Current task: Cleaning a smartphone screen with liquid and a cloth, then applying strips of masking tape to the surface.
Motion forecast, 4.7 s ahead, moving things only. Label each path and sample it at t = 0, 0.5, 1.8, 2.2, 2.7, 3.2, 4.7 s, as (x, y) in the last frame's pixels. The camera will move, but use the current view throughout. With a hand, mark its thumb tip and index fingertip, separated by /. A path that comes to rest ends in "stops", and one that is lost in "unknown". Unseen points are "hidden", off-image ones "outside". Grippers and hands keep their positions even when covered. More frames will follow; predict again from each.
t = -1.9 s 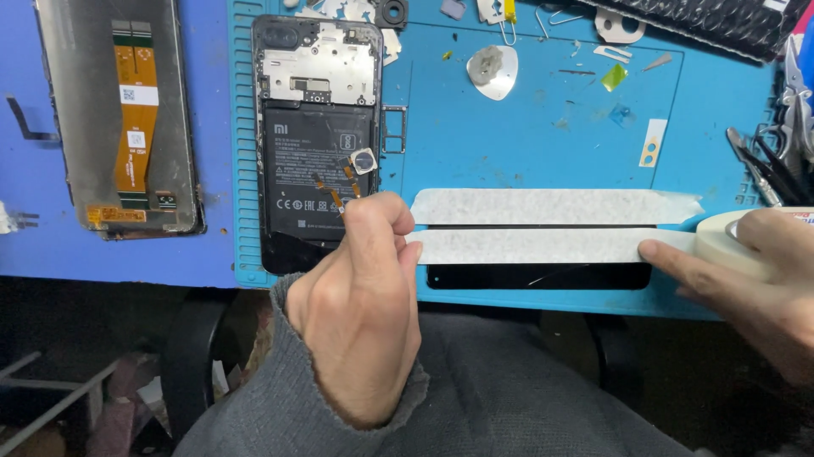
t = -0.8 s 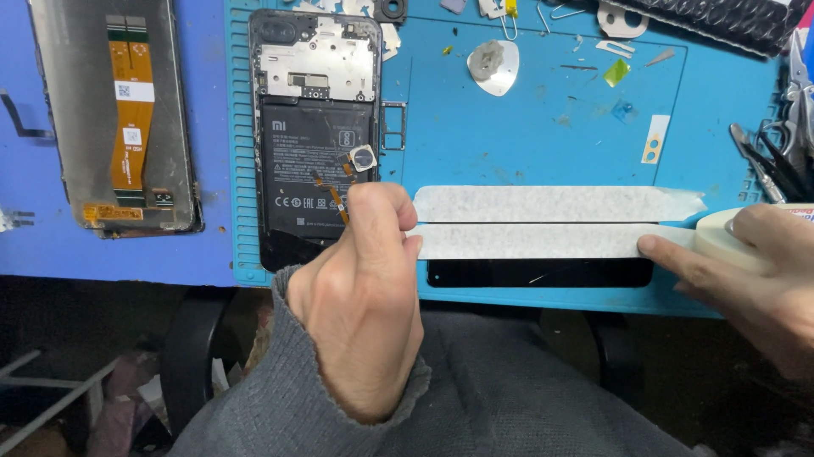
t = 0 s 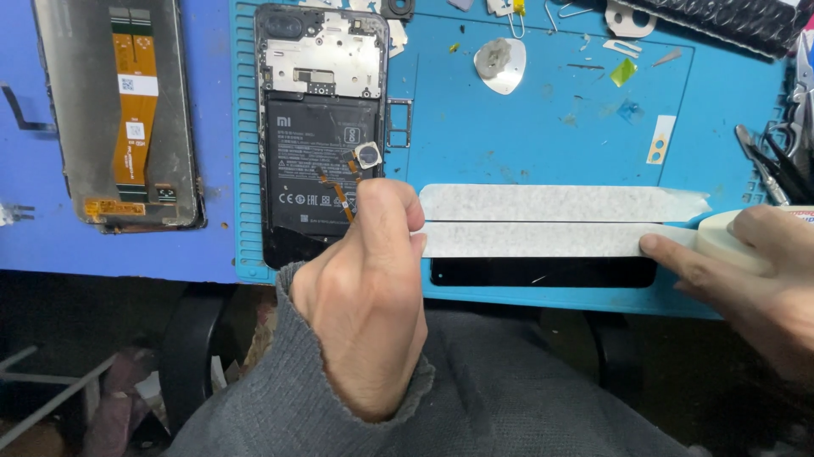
roll of cream masking tape: (755, 240) (755, 240) (752, 241) (753, 240) (745, 233) (720, 224) (755, 266)
strip of masking tape: (543, 240) (543, 239) (544, 240) (542, 238) (545, 249) (574, 270) (559, 252)
left hand: (402, 226)/(409, 232) (391, 225)/(410, 234) (385, 232)/(410, 231) (372, 241)/(411, 235) (361, 233)/(430, 154) (385, 267)/(440, 246) (612, 340)/(662, 222)
right hand: (700, 277)/(652, 217) (701, 275)/(653, 217) (709, 285)/(653, 215) (714, 280)/(655, 220) (712, 270)/(647, 206) (710, 259)/(636, 209) (708, 277)/(699, 203)

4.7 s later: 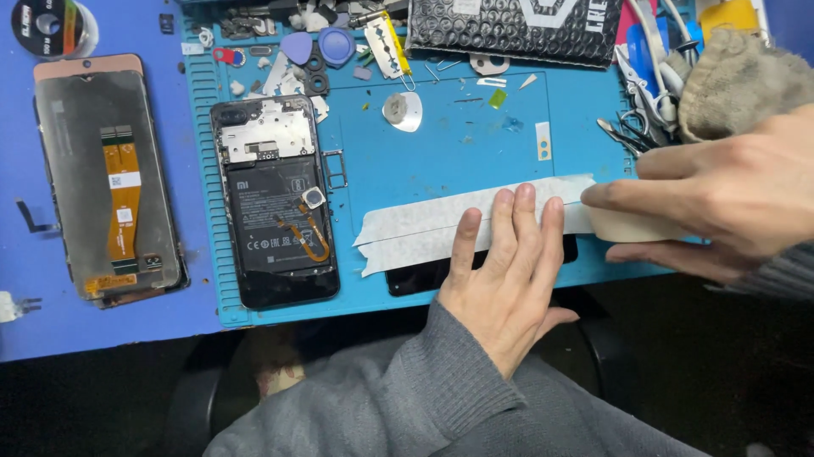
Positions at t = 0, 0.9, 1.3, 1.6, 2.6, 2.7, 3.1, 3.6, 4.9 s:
roll of cream masking tape: (642, 222) hidden hidden hidden (754, 242) (756, 238) outside (739, 333) (647, 353)
strip of masking tape: (473, 239) (472, 239) (479, 238) (462, 239) (452, 235) (449, 236) (484, 238) stops
left hand: (570, 319)/(555, 203) (563, 317)/(581, 205) (594, 338)/(574, 201) (581, 211)/(585, 210) (608, 206)/(599, 205) (602, 210)/(598, 206) (593, 204)/(599, 209) (606, 213)/(654, 137) (499, 346)/(479, 368)
right hand: (613, 240)/(589, 184) (620, 215)/(649, 189) (614, 200)/(636, 181) (621, 211)/(653, 205) (636, 215)/(635, 247) (645, 216)/(635, 244) (679, 264)/(678, 272) (681, 267)/(689, 188) (641, 393)/(580, 337)

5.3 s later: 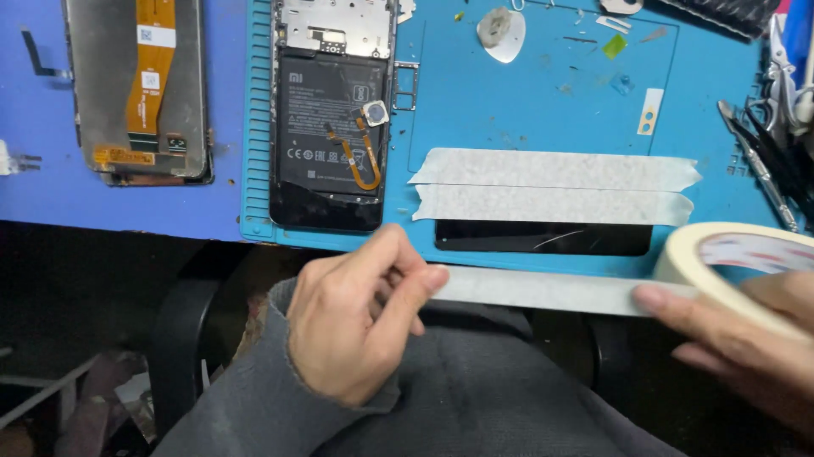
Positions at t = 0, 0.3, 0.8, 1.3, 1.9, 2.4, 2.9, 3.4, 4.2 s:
roll of cream masking tape: (750, 279) (756, 274) (727, 255) (720, 254) (718, 254) stops
strip of masking tape: (541, 291) (546, 280) (531, 253) stops
left hand: (436, 267)/(412, 295) (415, 257)/(389, 285) (411, 236)/(385, 265) stops
right hand: (686, 348)/(649, 286) (743, 303)/(665, 256) (673, 299)/(621, 237) (671, 297)/(620, 238) (672, 288)/(623, 237) (671, 289)/(622, 238) stops

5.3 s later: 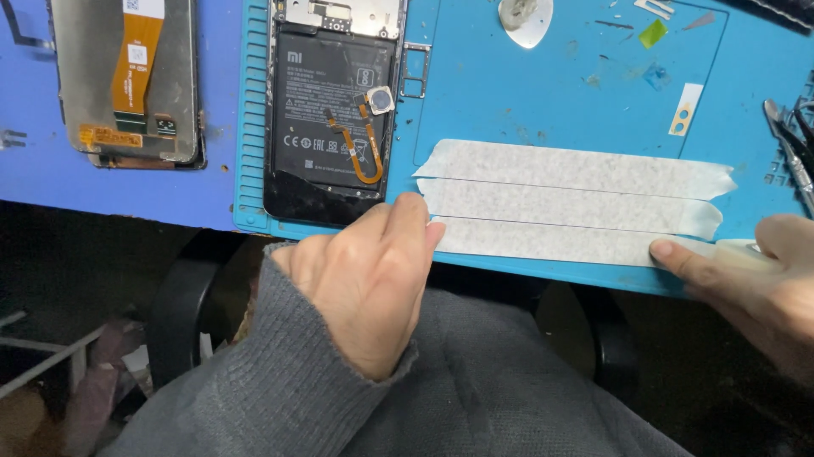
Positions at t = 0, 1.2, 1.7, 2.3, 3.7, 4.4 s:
roll of cream masking tape: (758, 256) (732, 231) hidden hidden outside hidden
strip of masking tape: (560, 242) (559, 216) (557, 227) (530, 214) (538, 222) (544, 226)
left hand: (441, 229)/(399, 249) (380, 242)/(401, 233) (560, 352)/(536, 243) (502, 314)/(480, 222) (611, 375)/(603, 250) (651, 341)/(713, 242)
right hand: (712, 284)/(672, 226) (688, 265)/(648, 215) (667, 274)/(652, 231) (672, 242)/(661, 237) (673, 236)/(676, 250) (635, 263)/(709, 232)

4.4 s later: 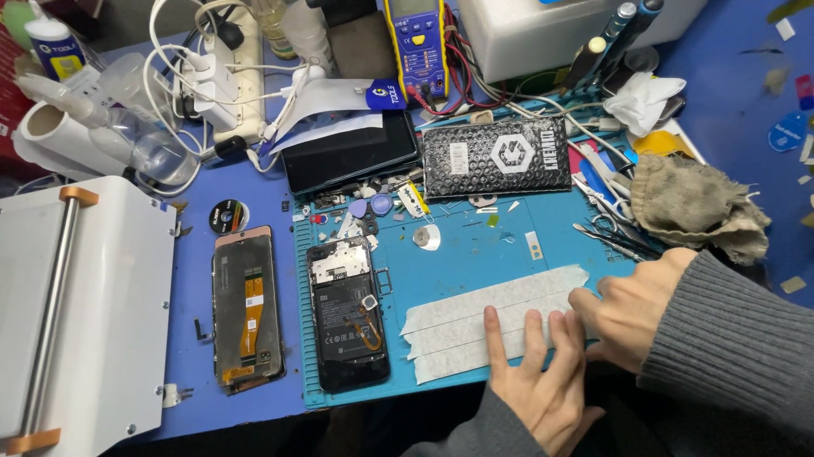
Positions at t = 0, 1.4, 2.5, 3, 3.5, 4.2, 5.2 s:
roll of cream masking tape: hidden hidden hidden (724, 279) (737, 343) (727, 432) outside
strip of masking tape: (509, 347) (496, 348) (443, 360) (443, 362) (518, 354) stops
left hand: (610, 407)/(576, 317) (564, 354)/(574, 307) (558, 309)/(551, 318) (550, 320)/(564, 317) (571, 299)/(577, 316) (564, 372)/(569, 363) (642, 444)/(594, 449)
right hand: (581, 350)/(608, 309) (622, 311)/(658, 313) (613, 299)/(644, 312) (621, 304)/(636, 317) (664, 380)/(681, 363) (694, 421)/(676, 375) (696, 442)/(669, 409)

